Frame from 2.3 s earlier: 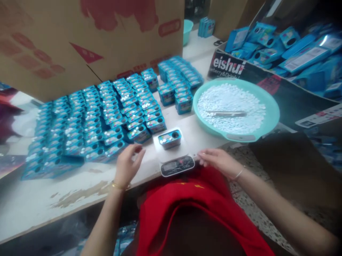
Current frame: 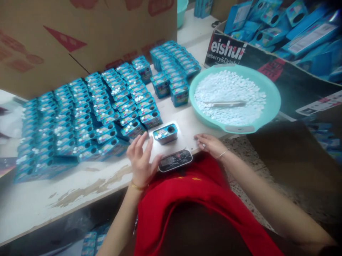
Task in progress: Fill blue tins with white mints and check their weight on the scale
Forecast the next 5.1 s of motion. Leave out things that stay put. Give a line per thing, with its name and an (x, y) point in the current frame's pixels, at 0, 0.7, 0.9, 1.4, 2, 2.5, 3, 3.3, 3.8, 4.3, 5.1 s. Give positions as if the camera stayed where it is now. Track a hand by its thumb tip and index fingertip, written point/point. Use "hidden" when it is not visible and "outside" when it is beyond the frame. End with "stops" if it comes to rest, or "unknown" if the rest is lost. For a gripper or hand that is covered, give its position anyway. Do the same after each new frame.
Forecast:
blue mint tin: (166, 134) (165, 120) (148, 53) (149, 68) hidden hidden hidden hidden hidden hidden hidden
blue mint tin: (144, 71) (144, 71) (143, 68) (140, 60) (136, 48) (168, 130) (166, 133) stops
left hand: (160, 153)/(154, 138) (168, 121)/(167, 110) (152, 51)/(146, 37) (153, 67)/(151, 67) (136, 42)/(134, 43) (171, 134)/(169, 128) (139, 146)/(137, 145) (142, 160)/(140, 158) (141, 160)/(140, 158) (141, 160)/(140, 156) (165, 143)/(168, 131)
right hand: (196, 136)/(196, 138) (198, 133)/(195, 138) (198, 131)/(196, 140) (196, 132)/(194, 141) (199, 129)/(198, 141) (198, 141)/(198, 138) (198, 147)/(203, 153) (179, 132)/(180, 135) (167, 130)/(164, 131) (203, 92)/(208, 85) (208, 97)/(208, 96)

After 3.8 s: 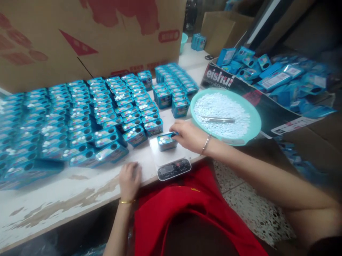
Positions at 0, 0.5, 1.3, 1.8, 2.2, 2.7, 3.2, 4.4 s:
blue mint tin: (167, 142) (167, 142) (167, 142) (170, 139) (171, 138) (170, 138) (170, 138) (175, 136)
handful of white mints: hidden hidden (210, 107) (208, 114) (205, 121) (201, 131) hidden hidden
left hand: (140, 167)/(139, 165) (140, 167)/(138, 163) (171, 149)/(174, 138) (172, 147)/(174, 138) (170, 145)/(174, 138) (140, 161)/(141, 157) (161, 151)/(163, 141) (181, 143)/(181, 132)
right hand: (173, 137)/(170, 137) (202, 107)/(206, 102) (208, 111)/(207, 111) (179, 132)/(174, 134) (177, 132)/(171, 131) (194, 128)/(192, 127) (179, 132)/(173, 130) (191, 127)/(187, 124)

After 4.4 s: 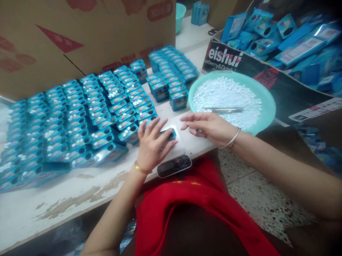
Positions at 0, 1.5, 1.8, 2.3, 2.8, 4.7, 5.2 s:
blue mint tin: (139, 70) (139, 70) (139, 70) (139, 70) (139, 70) (135, 66) (135, 50)
handful of white mints: hidden (186, 129) (194, 134) (202, 141) (209, 146) hidden hidden
left hand: (175, 143)/(175, 130) (137, 166)/(136, 163) (138, 166)/(137, 163) (138, 166)/(137, 163) (139, 156)/(139, 148) (140, 68)/(140, 65) (136, 51)/(132, 50)
right hand: (185, 124)/(181, 120) (176, 122)/(172, 121) (186, 128)/(183, 128) (160, 133)/(169, 137) (198, 133)/(197, 139) unknown

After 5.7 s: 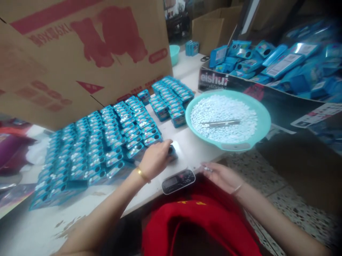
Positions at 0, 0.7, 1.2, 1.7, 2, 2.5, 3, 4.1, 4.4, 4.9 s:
handful of white mints: (207, 169) (190, 155) (170, 147) (171, 147) (183, 156) (180, 161) (182, 162) (200, 161) (198, 162) (185, 161)
left hand: (172, 157)/(172, 145) (146, 181)/(146, 178) (146, 183)/(146, 179) (150, 179)/(144, 171) (168, 162)/(160, 147) (163, 160)/(169, 154) (163, 163)/(169, 156) (150, 163)/(144, 153) (155, 163)/(149, 152) (168, 162)/(170, 155)
right hand: (204, 165)/(203, 164) (183, 160)/(184, 159) (168, 152)/(166, 154) (168, 152)/(167, 153) (177, 149)/(178, 154) (179, 154)/(179, 156) (181, 154)/(178, 155) (199, 156)/(194, 155) (197, 156)/(193, 156) (184, 153)/(181, 155)

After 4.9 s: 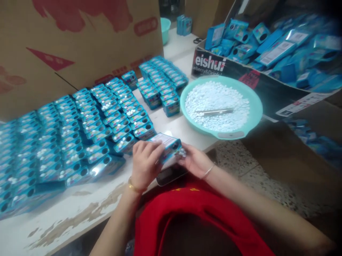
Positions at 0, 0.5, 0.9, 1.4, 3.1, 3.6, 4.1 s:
blue mint tin: (129, 79) (129, 79) (129, 79) (129, 79) (127, 78) (123, 66) (161, 146)
handful of white mints: (182, 152) (183, 151) (197, 152) (198, 153) hidden (197, 152) (204, 158)
left hand: (164, 155)/(166, 147) (159, 154)/(155, 145) (153, 153)/(143, 139) (149, 151)/(144, 141) (132, 79)/(128, 70) (123, 67)/(118, 57) (166, 153)/(162, 139)
right hand: (180, 144)/(178, 146) (181, 145)/(178, 145) (194, 146)/(192, 146) (196, 148)/(194, 147) unknown

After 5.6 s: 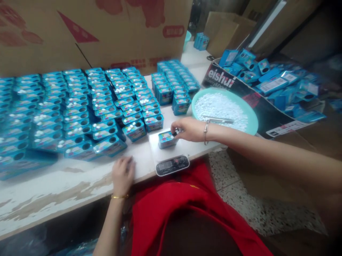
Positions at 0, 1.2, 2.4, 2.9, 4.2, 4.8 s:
blue mint tin: (168, 139) (168, 139) (153, 51) (153, 69) hidden hidden
handful of white mints: (177, 131) (200, 133) hidden hidden (204, 161) (204, 145)
left hand: (133, 162)/(133, 158) (143, 159)/(142, 150) (154, 52)/(152, 44) (157, 69)/(155, 65) (180, 138)/(177, 128) (142, 159)/(140, 158)
right hand: (176, 137)/(172, 135) (192, 134)/(193, 135) (197, 139)/(193, 144) (197, 140)/(193, 143) (200, 155)/(199, 155) (197, 146)/(195, 147)

